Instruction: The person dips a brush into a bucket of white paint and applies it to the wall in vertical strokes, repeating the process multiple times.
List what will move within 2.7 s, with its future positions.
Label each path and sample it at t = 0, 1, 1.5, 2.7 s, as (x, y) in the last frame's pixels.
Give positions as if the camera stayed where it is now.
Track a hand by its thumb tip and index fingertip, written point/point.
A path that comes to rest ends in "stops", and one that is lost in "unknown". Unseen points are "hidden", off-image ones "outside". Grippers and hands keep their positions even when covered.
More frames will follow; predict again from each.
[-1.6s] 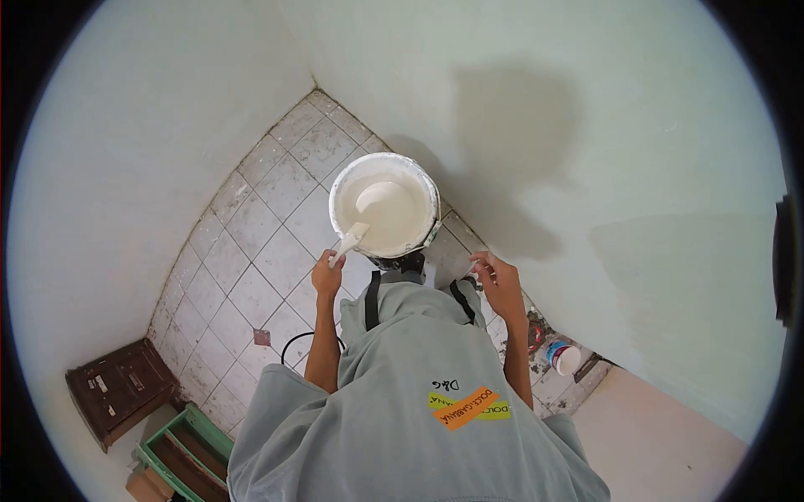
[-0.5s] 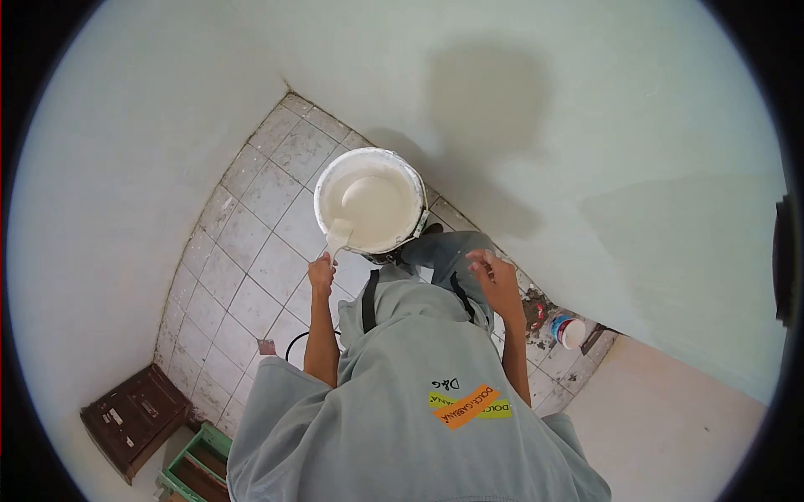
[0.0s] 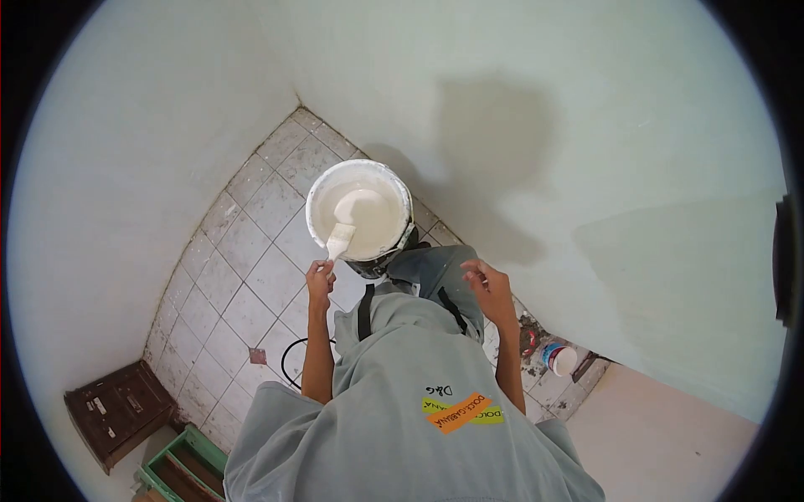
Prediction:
white paintbrush: (338, 243) (338, 213) (349, 192) hidden
left hand: (330, 260)/(330, 263) (316, 229)/(327, 222) (338, 201)/(342, 197) unknown
right hand: (472, 274)/(466, 267) (512, 311)/(508, 302) (531, 313)/(527, 303) (607, 293)/(604, 284)

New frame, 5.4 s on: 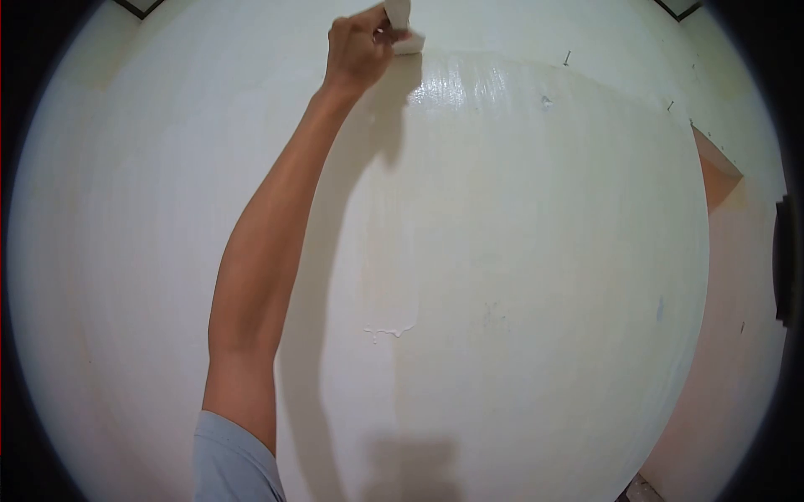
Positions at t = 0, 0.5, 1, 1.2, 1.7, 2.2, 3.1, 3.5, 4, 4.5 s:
white paintbrush: hidden hidden hidden (389, 89) (386, 424) (384, 270) (389, 369) (364, 270) (386, 444) (392, 424)

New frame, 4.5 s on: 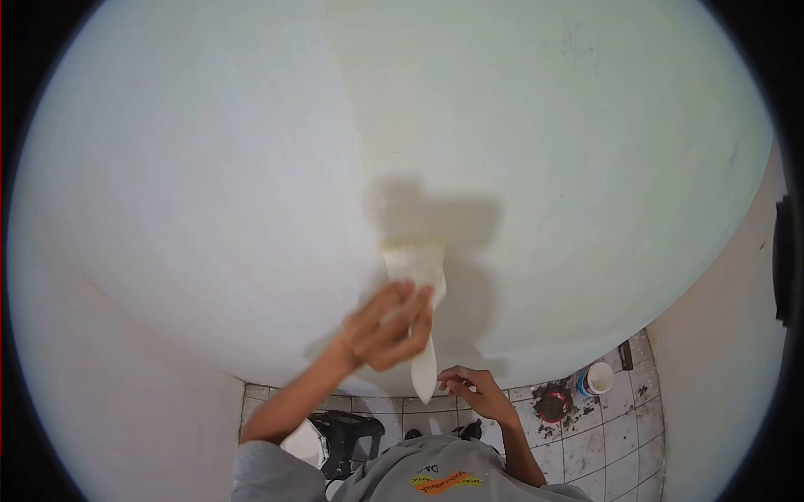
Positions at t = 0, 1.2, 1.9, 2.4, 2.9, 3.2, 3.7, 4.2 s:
white paintbrush: (420, 301) (401, 211) (398, 228) (431, 338) (431, 357) (426, 360) (410, 299) (428, 354)
left hand: (412, 299)/(420, 305) (424, 214)/(417, 197) (413, 230)/(409, 207) (433, 347)/(434, 341) (418, 369)/(416, 359) (426, 358)/(435, 366) (412, 287)/(424, 306) (430, 348)/(436, 360)
right hand: (451, 382)/(441, 378) (457, 377)/(448, 373) (452, 375)/(443, 371) (455, 374)/(446, 377) (431, 387)/(429, 397) (427, 391)/(427, 400) (464, 373)/(464, 389) (465, 381)/(465, 393)

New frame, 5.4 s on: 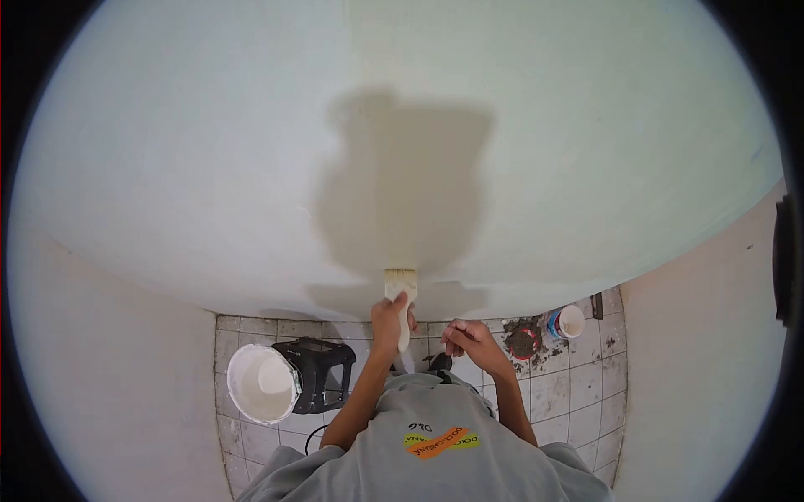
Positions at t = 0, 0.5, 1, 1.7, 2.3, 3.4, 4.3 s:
white paintbrush: (402, 299) (396, 255) (400, 284) (400, 302) (393, 255) (399, 279) (401, 285)
left hand: (404, 290)/(411, 305) (396, 250)/(408, 268) (401, 272)/(410, 287) (403, 293)/(409, 306) (392, 251)/(408, 267) (400, 274)/(410, 284) (399, 280)/(411, 292)

